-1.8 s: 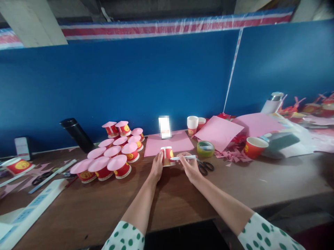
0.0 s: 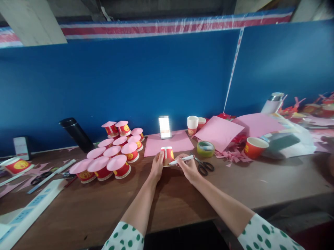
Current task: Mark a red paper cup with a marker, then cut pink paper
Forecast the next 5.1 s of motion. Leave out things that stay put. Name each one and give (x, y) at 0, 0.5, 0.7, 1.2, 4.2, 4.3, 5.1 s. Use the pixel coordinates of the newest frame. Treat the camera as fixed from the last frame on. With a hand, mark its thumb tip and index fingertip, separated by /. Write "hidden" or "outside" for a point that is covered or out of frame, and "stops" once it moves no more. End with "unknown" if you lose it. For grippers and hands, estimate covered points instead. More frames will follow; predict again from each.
right hand: (177, 157)/(177, 162) (181, 155)/(179, 152) (180, 158)/(177, 152) (179, 161)/(176, 153) unknown

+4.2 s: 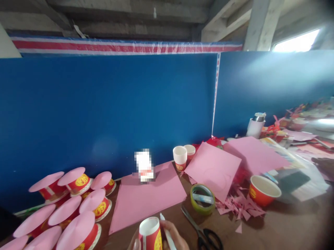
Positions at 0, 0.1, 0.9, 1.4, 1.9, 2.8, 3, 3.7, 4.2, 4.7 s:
red paper cup with yellow emblem: hidden hidden hidden (153, 248) (154, 240) (152, 236) (151, 239) (153, 242) stops
white marker pen: hidden hidden hidden (171, 236) (171, 235) (172, 232) (172, 233) outside outside outside

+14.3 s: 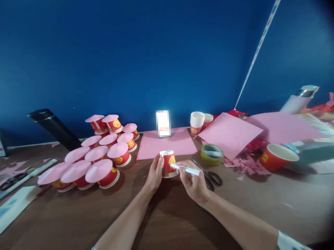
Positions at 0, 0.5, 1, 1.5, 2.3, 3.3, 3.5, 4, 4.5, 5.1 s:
red paper cup with yellow emblem: (168, 164) (168, 163) (166, 162) (165, 158) (166, 157) (167, 157) (167, 158) stops
white marker pen: (185, 169) (187, 167) (190, 166) (184, 166) (185, 164) (188, 162) (192, 163) (189, 165) stops
left hand: (163, 157)/(166, 154) (162, 157)/(166, 154) (160, 157)/(164, 154) (156, 157)/(159, 150) (160, 157)/(162, 153) (162, 159)/(162, 151) (164, 159)/(163, 152) (166, 160)/(166, 152) stops
right hand: (182, 169)/(176, 166) (183, 168)/(178, 166) (185, 165)/(180, 158) (180, 167)/(174, 160) (181, 164)/(175, 157) (183, 163)/(178, 154) (187, 162)/(184, 153) (186, 164)/(179, 159) stops

